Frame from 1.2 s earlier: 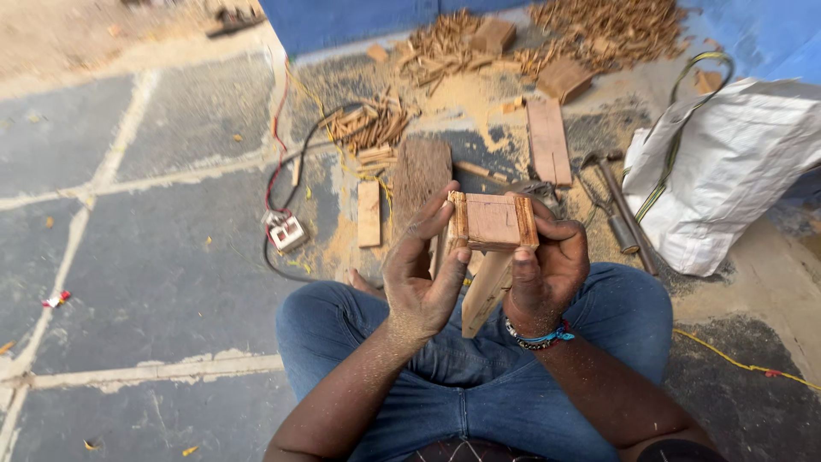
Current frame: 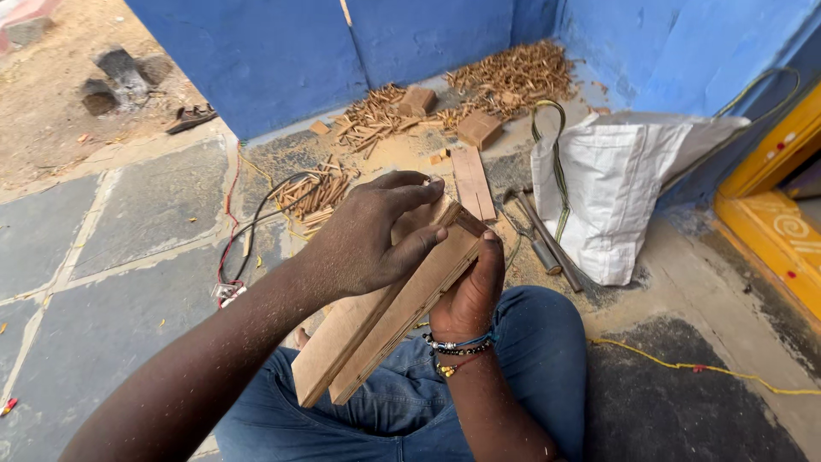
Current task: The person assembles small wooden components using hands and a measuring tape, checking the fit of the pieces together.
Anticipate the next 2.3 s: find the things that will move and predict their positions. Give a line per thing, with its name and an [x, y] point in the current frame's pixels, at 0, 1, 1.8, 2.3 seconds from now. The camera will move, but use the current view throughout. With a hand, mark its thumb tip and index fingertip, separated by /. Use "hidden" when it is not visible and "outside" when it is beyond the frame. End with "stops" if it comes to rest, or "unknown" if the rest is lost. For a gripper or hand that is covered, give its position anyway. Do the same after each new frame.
wooden assembly of two plywood strips and an end block: [395, 295] [381, 295] [302, 309] [146, 390]
left hand: [439, 236]/[435, 189] [393, 304]/[395, 227] [336, 365]/[238, 284] [181, 402]/[63, 378]
right hand: [492, 238]/[469, 219] [464, 276]/[450, 247] [350, 308]/[357, 256] [178, 384]/[179, 340]

